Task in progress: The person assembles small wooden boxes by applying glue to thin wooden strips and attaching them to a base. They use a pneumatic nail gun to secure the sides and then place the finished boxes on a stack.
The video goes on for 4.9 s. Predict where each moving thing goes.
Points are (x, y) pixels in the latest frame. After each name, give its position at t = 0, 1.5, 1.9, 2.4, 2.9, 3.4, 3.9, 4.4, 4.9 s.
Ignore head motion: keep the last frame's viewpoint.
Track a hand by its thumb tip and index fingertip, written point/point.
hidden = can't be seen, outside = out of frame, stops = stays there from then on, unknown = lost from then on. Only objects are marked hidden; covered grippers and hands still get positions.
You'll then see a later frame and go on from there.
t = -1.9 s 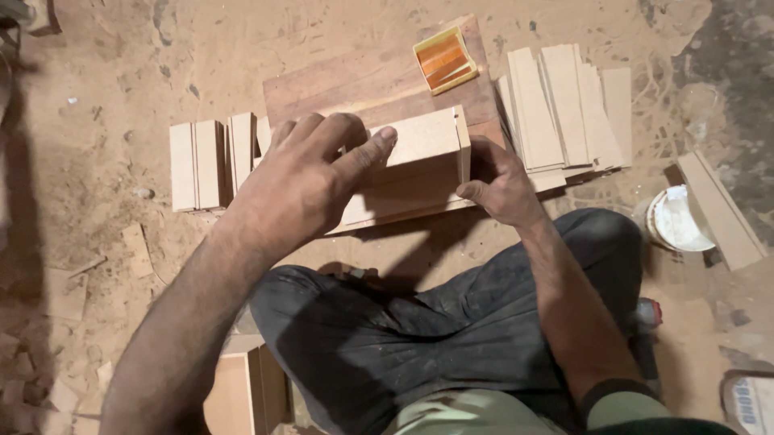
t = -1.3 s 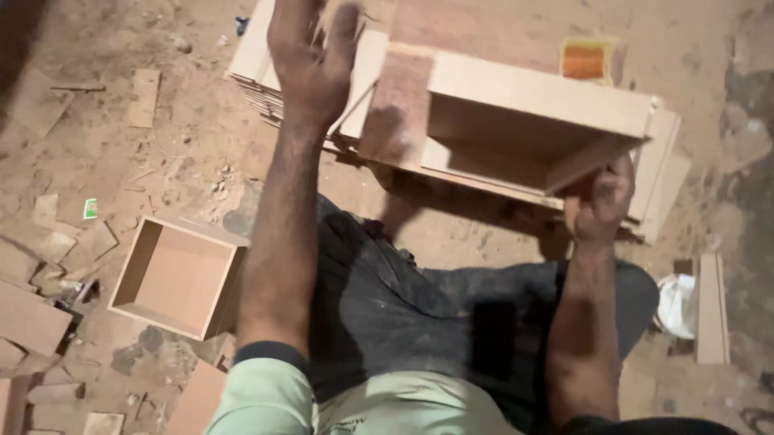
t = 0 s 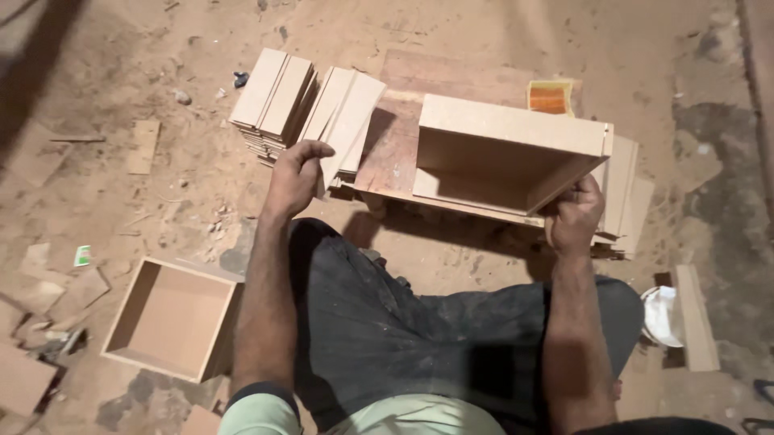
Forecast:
small wooden box being assembled: (502, 155) (486, 163) (487, 167) (493, 161) (500, 167) (507, 155) (507, 164) (505, 170) (516, 159)
grooved wooden side strip: (345, 130) (358, 140) (383, 148) (401, 146) (413, 157) (421, 146) (421, 154) (419, 166) (424, 153)
left hand: (318, 159)/(329, 144) (381, 142)/(384, 128) (407, 162)/(406, 155) (375, 125)/(363, 82) (403, 121)/(432, 104) (372, 106)/(398, 76) (436, 97)/(467, 94) (430, 115)/(463, 108) (432, 142)/(442, 102)
right hand: (557, 186)/(560, 171) (529, 209)/(536, 186) (528, 210)/(536, 188) (661, 191)/(639, 160) (577, 155)/(545, 136) (655, 130)/(616, 100) (638, 139)/(595, 128) (631, 143)/(590, 141) (535, 221)/(545, 186)

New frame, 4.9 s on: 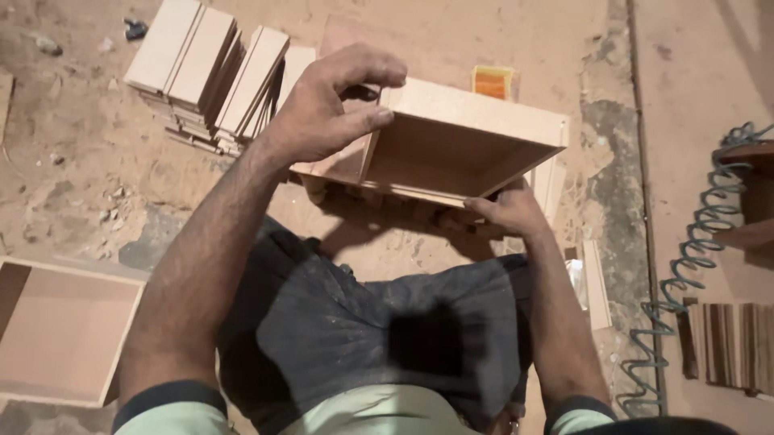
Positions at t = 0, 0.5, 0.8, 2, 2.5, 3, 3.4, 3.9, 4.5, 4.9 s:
small wooden box being assembled: (460, 141) (459, 147) (522, 102) (476, 148) (464, 146) (453, 145) (445, 143) (462, 134) (418, 138) (415, 135)
grooved wooden side strip: (375, 130) (326, 119) (359, 109) (373, 116) (380, 124) (369, 128) (371, 120) (382, 121) (330, 123) hidden
left hand: (384, 118)/(395, 75) (312, 97)/(306, 56) (335, 81)/(326, 37) (374, 163)/(381, 116) (374, 168)/(380, 126) (381, 189)/(374, 127) (371, 167)/(373, 107) (381, 96)/(396, 42) (334, 165)/(333, 124) (442, 177)/(465, 119)
right hand: (472, 202)/(481, 169) (561, 176)/(574, 109) (556, 187)/(564, 150) (482, 212)/(492, 177) (470, 211)/(476, 191) (469, 210)/(467, 194) (470, 210)/(482, 184) (492, 204)/(501, 165) (511, 179)/(532, 107) (468, 178)/(511, 119)

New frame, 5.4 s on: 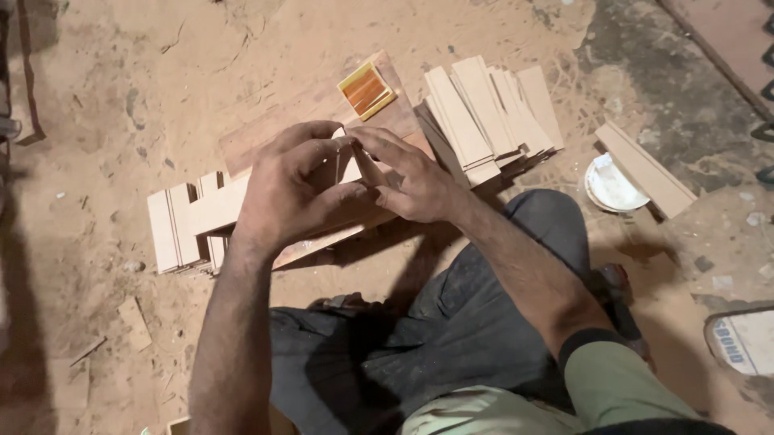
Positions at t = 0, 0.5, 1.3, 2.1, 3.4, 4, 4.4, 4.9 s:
small wooden box being assembled: (296, 203) (293, 205) (339, 203) (295, 193) (310, 186) (325, 172) (269, 197) (287, 191)
grey and red pneumatic nail gun: (618, 296) (618, 296) (618, 296) (733, 217) (393, 138) (428, 96) (417, 88) (252, 112)
left hand: (359, 188)/(346, 141) (358, 186)/(350, 143) (360, 188)/(362, 166) (394, 162)/(386, 142) (398, 130)/(393, 107) (397, 113)/(398, 100) (248, 187)/(211, 170) (264, 181)/(260, 176)
right hand: (369, 192)/(349, 132) (371, 195)/(351, 132) (618, 267)/(620, 251) outside (493, 88)/(476, 38) (515, 44)/(505, 22) outside (385, 17)/outside

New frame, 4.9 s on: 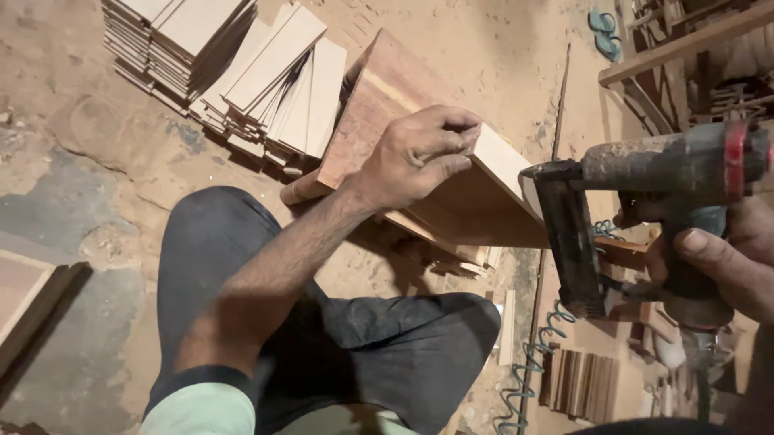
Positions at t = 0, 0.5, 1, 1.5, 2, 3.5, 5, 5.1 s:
small wooden box being assembled: (478, 193) (481, 191) (479, 193) (480, 194) (474, 194) (478, 191) (443, 189) (431, 194)
grey and red pneumatic nail gun: (653, 211) (649, 208) (654, 213) (648, 213) (635, 171) (612, 180) (444, 384) (444, 384)
left hand: (465, 164)/(468, 158) (472, 163)/(474, 158) (475, 162)/(484, 134) (483, 164)/(486, 125) (494, 169)/(465, 78) (469, 161)/(463, 77) (381, 151)/(385, 131) (403, 125)/(385, 123)
right hand: (673, 231)/(642, 213) (685, 233)/(653, 216) (698, 234)/(674, 239) (689, 232)/(662, 222) (692, 194)/(652, 170) (650, 236)/(630, 189) (491, 235)/(460, 212) (486, 215)/(439, 219)

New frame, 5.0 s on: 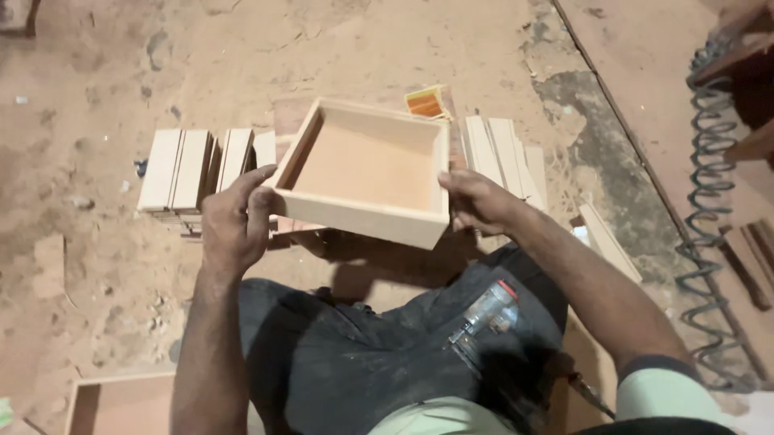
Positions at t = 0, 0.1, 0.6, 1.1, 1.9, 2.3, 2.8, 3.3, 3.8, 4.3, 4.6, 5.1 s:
small wooden box being assembled: (363, 172) (364, 181) (378, 132) (339, 165) (336, 170) (337, 168) (344, 166) (335, 169) (347, 168) stops
grey and red pneumatic nail gun: (490, 332) (490, 332) (490, 332) (490, 332) (490, 332) (490, 332) (496, 326) (513, 329) (560, 92) (519, 96) (513, 94) (519, 111)
left hand: (269, 185)/(272, 169) (271, 158)/(272, 164) (333, 114)/(325, 88) (391, 182)/(401, 123) (402, 187)/(403, 104) (403, 185)/(403, 105) (402, 191)/(407, 106) (413, 183)/(412, 102) (426, 169)/(431, 101) (425, 166)/(440, 112) (422, 169)/(439, 117) (416, 168)/(434, 140)
right hand: (446, 174)/(422, 172) (444, 159)/(414, 189) (409, 176)/(436, 109) (395, 201)/(405, 141) (404, 206)/(410, 137) (400, 229)/(411, 173) (491, 329)/(499, 291) (517, 344)/(500, 316) (603, 88)/(601, 59) (561, 92)/(551, 71) (554, 97)/(546, 79) (564, 128)/(552, 100)

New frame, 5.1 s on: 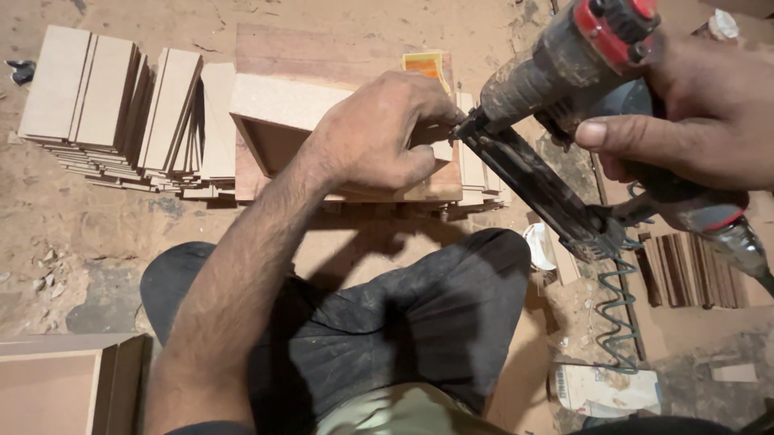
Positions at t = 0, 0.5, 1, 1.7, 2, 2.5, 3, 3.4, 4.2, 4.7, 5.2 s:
small wooden box being assembled: (339, 133) (348, 126) (340, 123) (333, 128) (331, 129) (329, 131) (331, 132) (329, 133) (365, 117) (369, 131) (343, 216)
grey and red pneumatic nail gun: (580, 127) (602, 112) (498, 14) outside outside outside outside outside (503, 184) hidden hidden
left hand: (418, 155)/(440, 123) (291, 96)/(273, 49) (311, 81)/(317, 63) (331, 79)/(282, 17) (331, 80)/(280, 17) (326, 83)/(275, 16) (325, 80)/(277, 14) (324, 85)/(259, 8) (348, 77)/(329, 17) (341, 97)/(308, 40) (276, 244)/(247, 230)
right hand: (588, 143)/(576, 107) (631, 118)/(613, 73) outside outside outside outside outside outside (565, 146)/(589, 50) (562, 170)/(596, 136) unknown

